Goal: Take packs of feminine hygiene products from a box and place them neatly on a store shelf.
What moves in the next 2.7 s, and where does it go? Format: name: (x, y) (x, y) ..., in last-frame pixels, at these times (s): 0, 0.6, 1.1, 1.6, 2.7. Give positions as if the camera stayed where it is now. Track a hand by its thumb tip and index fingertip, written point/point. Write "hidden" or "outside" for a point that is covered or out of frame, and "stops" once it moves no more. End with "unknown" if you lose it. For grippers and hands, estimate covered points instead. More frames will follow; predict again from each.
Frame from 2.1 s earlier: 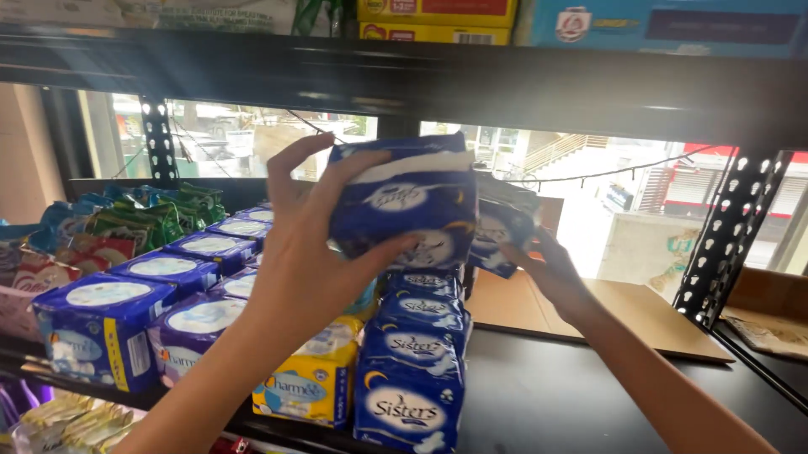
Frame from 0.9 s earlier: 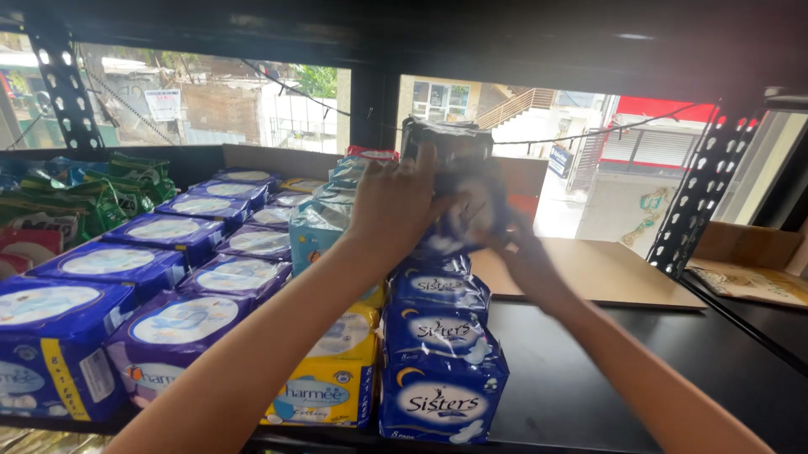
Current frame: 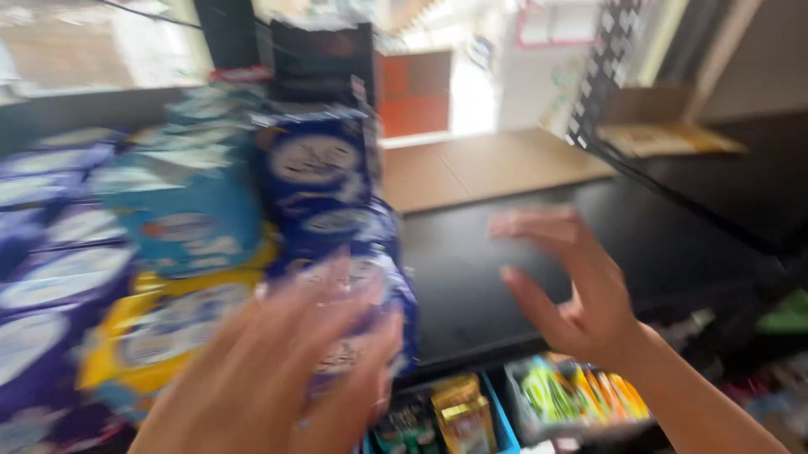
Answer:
left hand: (360, 349)/(358, 262) outside outside outside outside
right hand: (507, 274)/(506, 233) outside outside outside outside

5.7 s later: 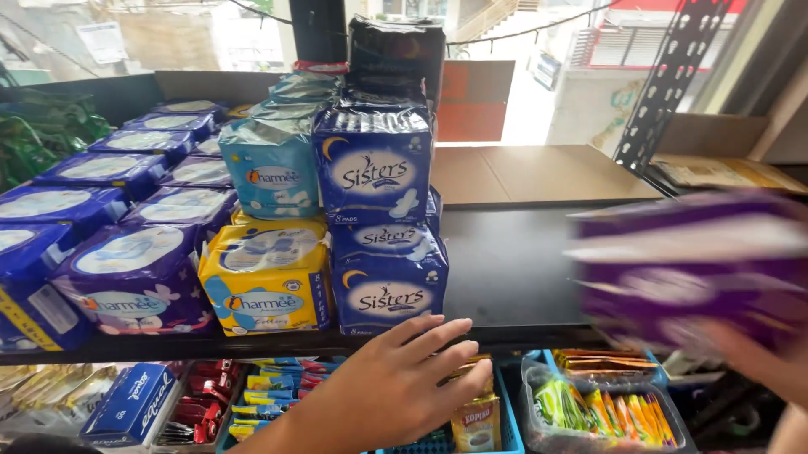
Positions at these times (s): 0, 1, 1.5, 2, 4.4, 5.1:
purple Sisters pad pack: hidden (539, 262) (530, 258) (529, 258) (479, 130) (479, 130)
left hand: (458, 395)/(482, 364) (466, 356)/(474, 306) (450, 358)/(453, 308) (453, 336)/(456, 303) (552, 306)/(535, 271) (470, 309)/(481, 295)

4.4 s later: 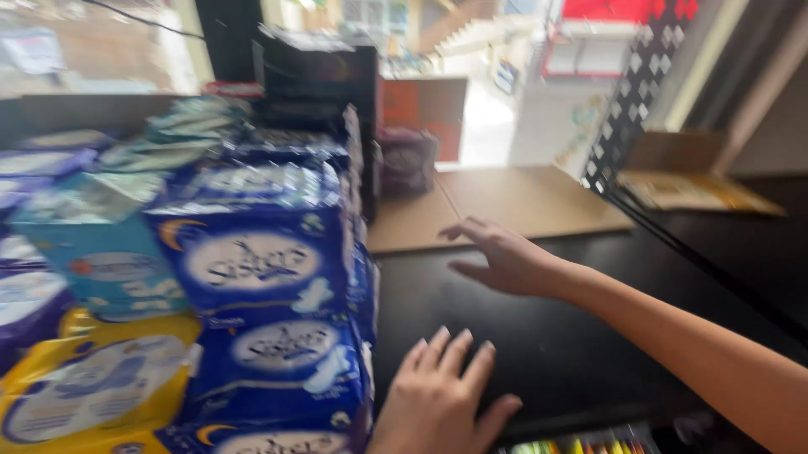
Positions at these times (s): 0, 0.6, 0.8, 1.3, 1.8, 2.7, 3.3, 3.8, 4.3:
left hand: (511, 401)/(488, 347) (411, 393)/(423, 374) outside outside outside outside outside outside outside
right hand: (452, 267)/(446, 238) outside outside outside outside outside outside outside outside

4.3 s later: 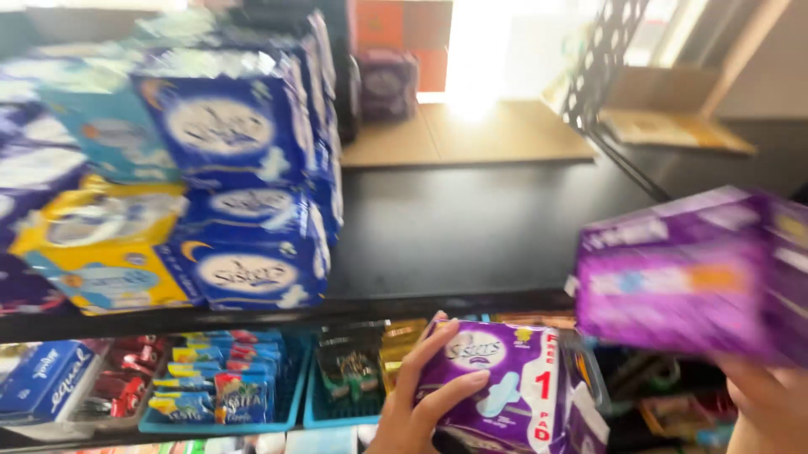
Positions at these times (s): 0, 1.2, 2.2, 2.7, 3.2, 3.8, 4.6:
purple Sisters pad pack: (505, 385) (391, 168) (360, 150) (397, 165) stops
purple Sisters pad pack: (688, 277) (368, 112) (388, 104) stops
left hand: (497, 433)/(480, 371) (369, 198)/(386, 133) (398, 213)/(403, 155) (504, 179)/(507, 153) outside outside outside
right hand: (654, 327)/(741, 218) (399, 134)/(396, 119) (441, 97)/(424, 118) (541, 195)/(530, 177) outside outside outside

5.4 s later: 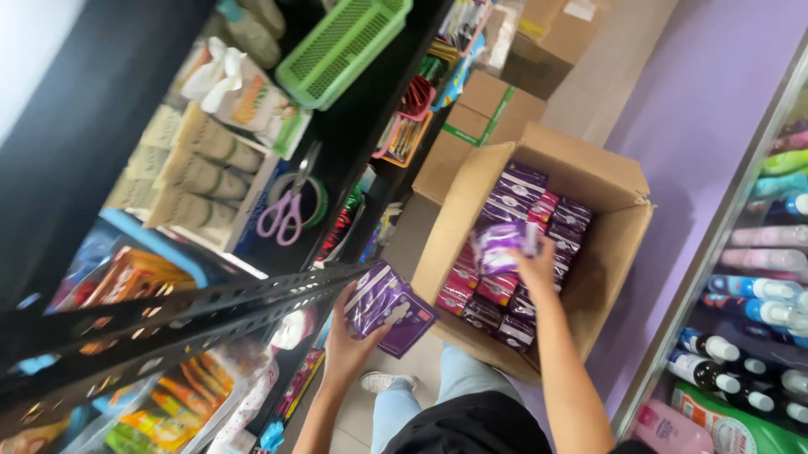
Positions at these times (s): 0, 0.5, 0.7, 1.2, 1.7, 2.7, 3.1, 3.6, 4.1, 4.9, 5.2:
purple Sisters pad pack: (388, 310) (346, 372) outside outside hidden hidden hidden hidden hidden hidden hidden
purple Sisters pad pack: (505, 247) (511, 298) (467, 368) outside hidden hidden hidden hidden hidden hidden hidden
left hand: (388, 327)/(355, 283) (302, 385)/(293, 336) outside/(237, 414) outside unknown
right hand: (507, 252)/(533, 238) (571, 304)/(547, 253) (538, 384)/(516, 293) outside/(345, 388) unknown

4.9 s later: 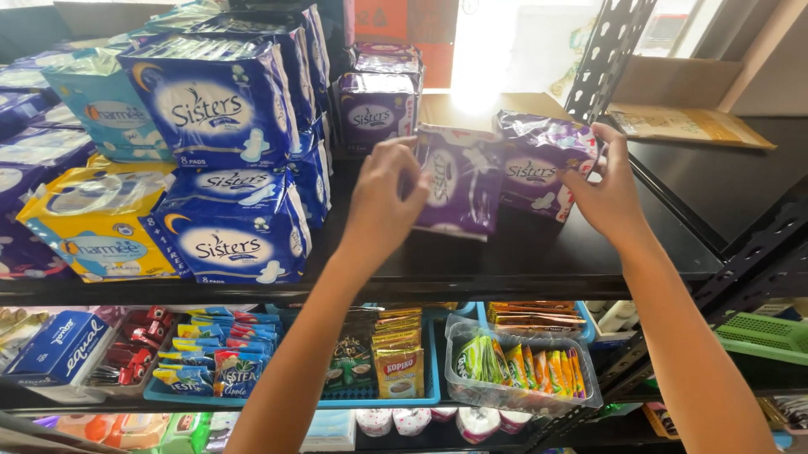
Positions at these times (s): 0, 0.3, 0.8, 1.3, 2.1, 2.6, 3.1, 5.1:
purple Sisters pad pack: (454, 182) (467, 173) (470, 202) (399, 212) (381, 181) (376, 174) (372, 173) hidden
purple Sisters pad pack: (545, 164) (553, 157) (517, 139) (416, 136) (359, 114) (359, 114) (359, 114) hidden
left hand: (437, 172)/(415, 175) (460, 193)/(414, 156) (422, 235)/(478, 183) (377, 249)/(399, 197) (424, 252)/(396, 198) (424, 253)/(401, 207) (415, 252)/(397, 210) unknown
right hand: (562, 175)/(593, 128) (569, 171)/(595, 127) (534, 161)/(559, 118) (457, 161)/(466, 127) (422, 146)/(415, 141) (412, 175)/(429, 125) (411, 175)/(428, 125) unknown

